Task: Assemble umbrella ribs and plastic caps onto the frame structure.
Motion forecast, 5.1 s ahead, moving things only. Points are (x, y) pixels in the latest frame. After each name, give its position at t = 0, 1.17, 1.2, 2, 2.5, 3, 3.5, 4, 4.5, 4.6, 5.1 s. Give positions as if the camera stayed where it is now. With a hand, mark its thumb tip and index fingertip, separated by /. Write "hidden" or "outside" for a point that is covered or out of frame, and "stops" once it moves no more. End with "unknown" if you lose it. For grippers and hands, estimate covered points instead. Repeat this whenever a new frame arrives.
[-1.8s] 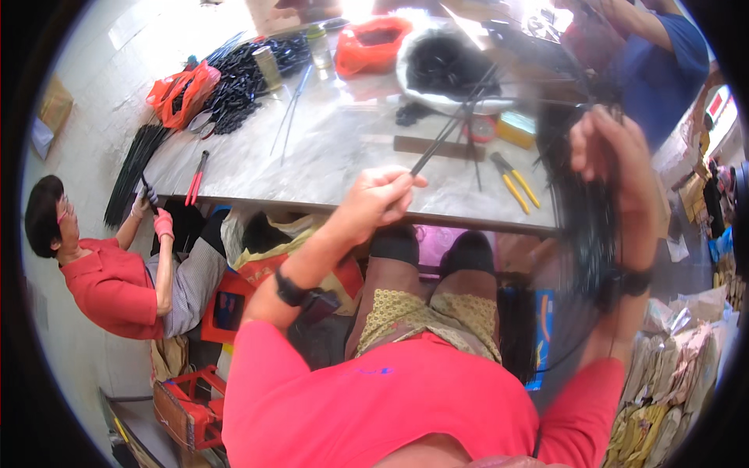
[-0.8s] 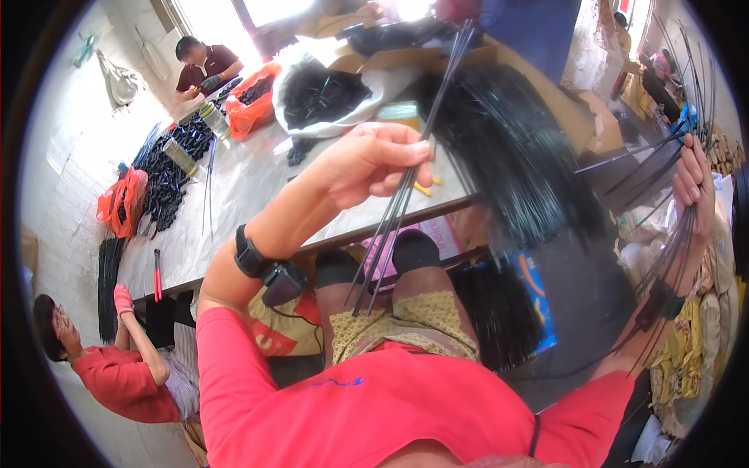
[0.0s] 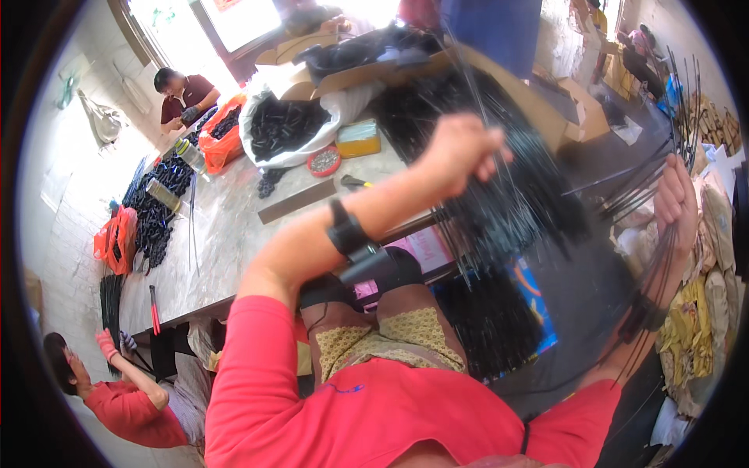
bundle of black umbrella ribs: (676, 193) (673, 199) (684, 210) (694, 251) (700, 245) (573, 131) (243, 243) (220, 241) (230, 246) (228, 239) (225, 244)
left hand: (502, 131)/(493, 143) (480, 145)/(495, 127) (476, 140)/(490, 122) (572, 288)/(585, 261) (560, 258)/(572, 229) (490, 122)/(522, 179) (250, 275)/(275, 276) (228, 276)/(244, 272) (238, 269)/(251, 268) stops
right hand: (679, 162)/(668, 156) (690, 171)/(678, 165) (692, 173)/(680, 167) (704, 222)/(694, 216) (707, 218)/(698, 212) (588, 64)/(562, 45) (221, 206)/(218, 199) (215, 228)/(230, 226) (226, 219)/(238, 222) (224, 211)/(236, 216) (219, 212)/(230, 218)

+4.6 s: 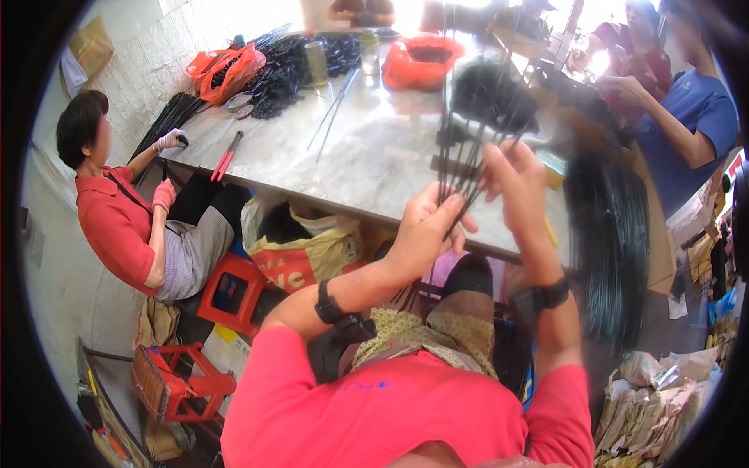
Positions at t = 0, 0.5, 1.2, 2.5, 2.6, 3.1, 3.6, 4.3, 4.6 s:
bundle of black umbrella ribs: (468, 170) (466, 173) (469, 175) (474, 171) (474, 169) (475, 170) (477, 179) (484, 178) (486, 181)
left hand: (458, 201)/(463, 207) (459, 200)/(460, 207) (467, 205)/(470, 208) (468, 194)/(474, 203) (471, 195)/(475, 205) (470, 195)/(476, 203) (468, 194)/(474, 206) (475, 202)/(484, 211) (476, 202)/(489, 214)
right hand: (491, 147)/(492, 159) (497, 147)/(493, 158) (492, 152)/(489, 161) (506, 152)/(499, 165) (509, 152)/(502, 165) (504, 151)/(493, 157) (510, 153)/(492, 155) (493, 151)/(488, 156) (491, 157)/(486, 160)

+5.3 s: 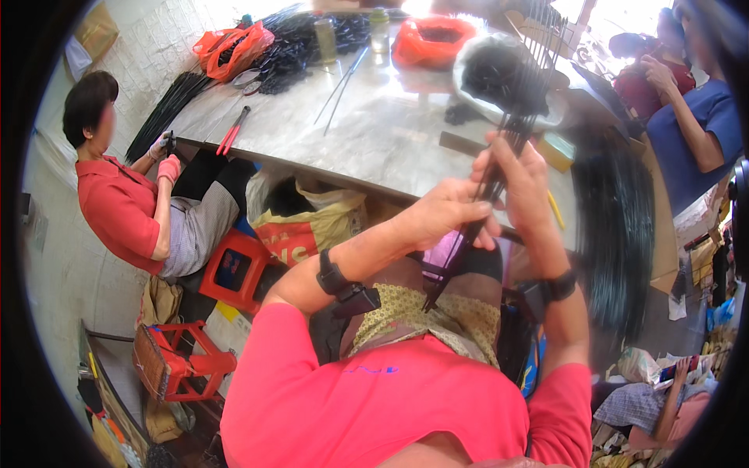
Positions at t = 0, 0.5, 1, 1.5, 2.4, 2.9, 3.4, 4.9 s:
bundle of black umbrella ribs: (497, 170) (499, 180) (500, 168) (495, 182) (483, 186) (482, 178) (482, 179) (484, 169)
left hand: (491, 205)/(501, 206) (488, 222)/(497, 221) (468, 228)/(475, 226) (451, 251)/(457, 249) (446, 242)/(450, 235) (495, 154)/(504, 142) (498, 156)/(508, 148) (490, 146)/(497, 145)
right hand: (501, 140)/(490, 137) (503, 153)/(488, 147) (532, 130)/(478, 143) (507, 118)/(498, 130) (457, 209)/(458, 206) (458, 205)/(460, 203) (457, 205)/(458, 206) (510, 191)/(509, 187)

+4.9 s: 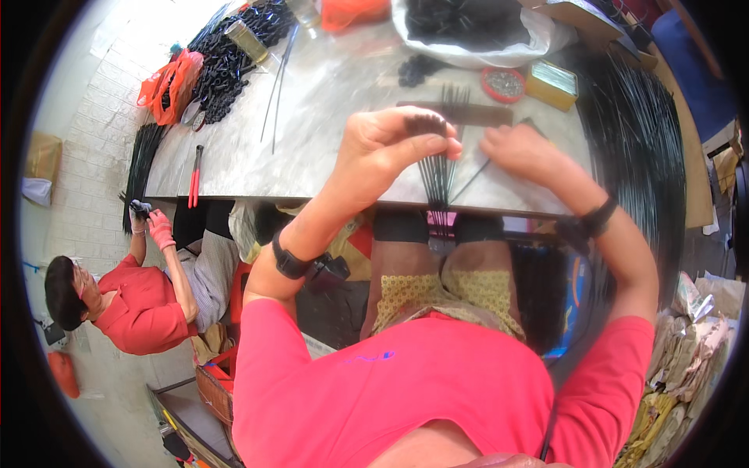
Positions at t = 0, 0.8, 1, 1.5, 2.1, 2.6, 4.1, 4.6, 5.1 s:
left hand: (441, 141)/(451, 134) (435, 136)/(443, 128) (434, 140)/(443, 131) (430, 139)/(438, 129) (426, 143)/(432, 133) (427, 143)/(431, 134) (437, 136)/(446, 127) (456, 141)/(465, 130) (462, 153)/(473, 143)
right hand: (500, 153)/(499, 148) (510, 148)/(506, 143) (509, 112)/(504, 106) (465, 129)/(462, 125) (458, 116)/(455, 110) (450, 114)/(448, 112) (474, 139)/(468, 128) (444, 224)/(436, 171) (441, 208)/(427, 166)

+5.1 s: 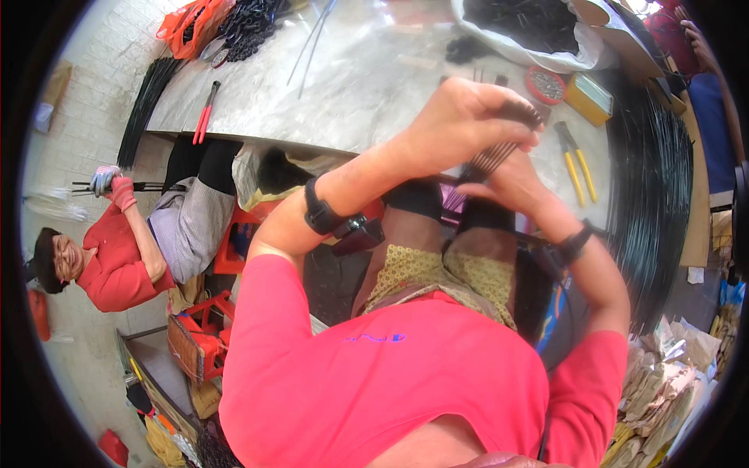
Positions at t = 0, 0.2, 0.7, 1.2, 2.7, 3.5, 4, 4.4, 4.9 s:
bundle of black umbrella ribs: (489, 158) (490, 164) (486, 163) (487, 159) (496, 149) (489, 148) (472, 172) (484, 135) (498, 149)
left hand: (522, 131)/(532, 126) (519, 146)/(528, 139) (511, 149)/(522, 142) (517, 143)/(524, 138) (522, 143)/(531, 137) (510, 138)/(520, 135) (528, 152)/(539, 146) (527, 149)/(533, 134) (510, 149)/(520, 147)
right hand: (468, 187)/(463, 143) (462, 192)/(460, 148) (462, 191)/(465, 146) (492, 187)/(491, 144) (507, 108)/(509, 90) (512, 107)/(501, 95) (529, 138)/(532, 137) (537, 129)/(537, 123) (596, 93)/(599, 94)

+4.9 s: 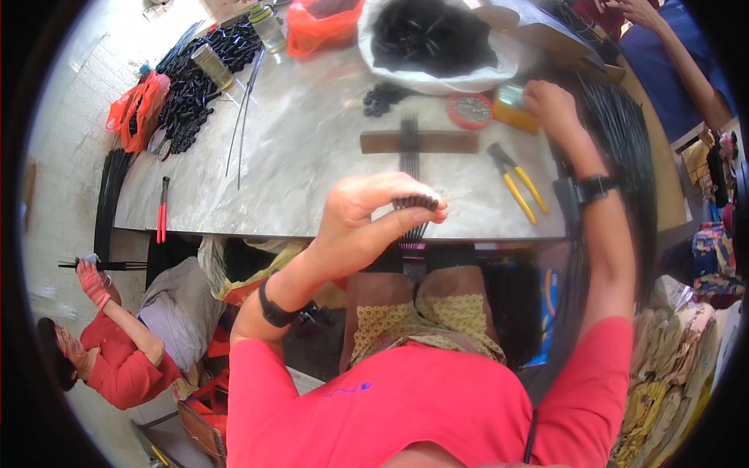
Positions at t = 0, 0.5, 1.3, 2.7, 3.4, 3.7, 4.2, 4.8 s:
left hand: (425, 212)/(436, 207) (424, 203)/(436, 192) (426, 188)/(437, 170) unknown
right hand: (527, 97)/(530, 97) (528, 91)/(527, 89) (534, 83)/(534, 80) (465, 163)/(457, 152) (468, 163)/(460, 158) (469, 159)/(464, 156) (461, 161)/(454, 150) (450, 157)/(440, 141)

